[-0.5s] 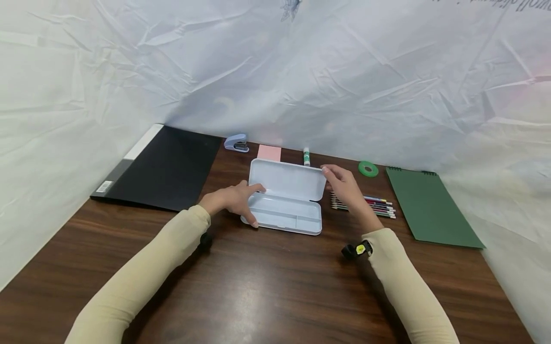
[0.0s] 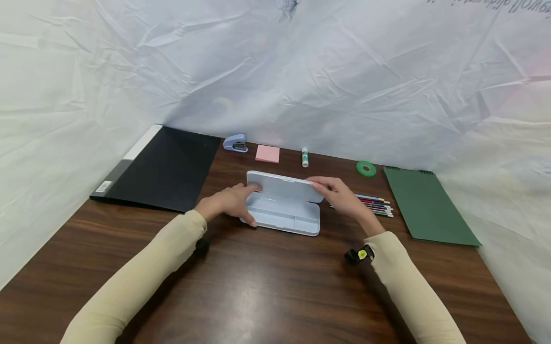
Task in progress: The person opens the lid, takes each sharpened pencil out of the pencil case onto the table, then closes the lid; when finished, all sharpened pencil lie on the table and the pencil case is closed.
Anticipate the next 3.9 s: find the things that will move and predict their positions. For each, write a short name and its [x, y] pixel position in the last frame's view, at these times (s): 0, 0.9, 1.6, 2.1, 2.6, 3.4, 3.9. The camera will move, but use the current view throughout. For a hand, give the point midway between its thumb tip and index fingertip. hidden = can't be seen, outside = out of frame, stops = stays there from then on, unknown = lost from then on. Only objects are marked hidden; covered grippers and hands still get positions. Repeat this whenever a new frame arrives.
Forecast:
left hand: [260, 207] [259, 185] [275, 206] unknown
right hand: [311, 183] [300, 207] [292, 213] unknown

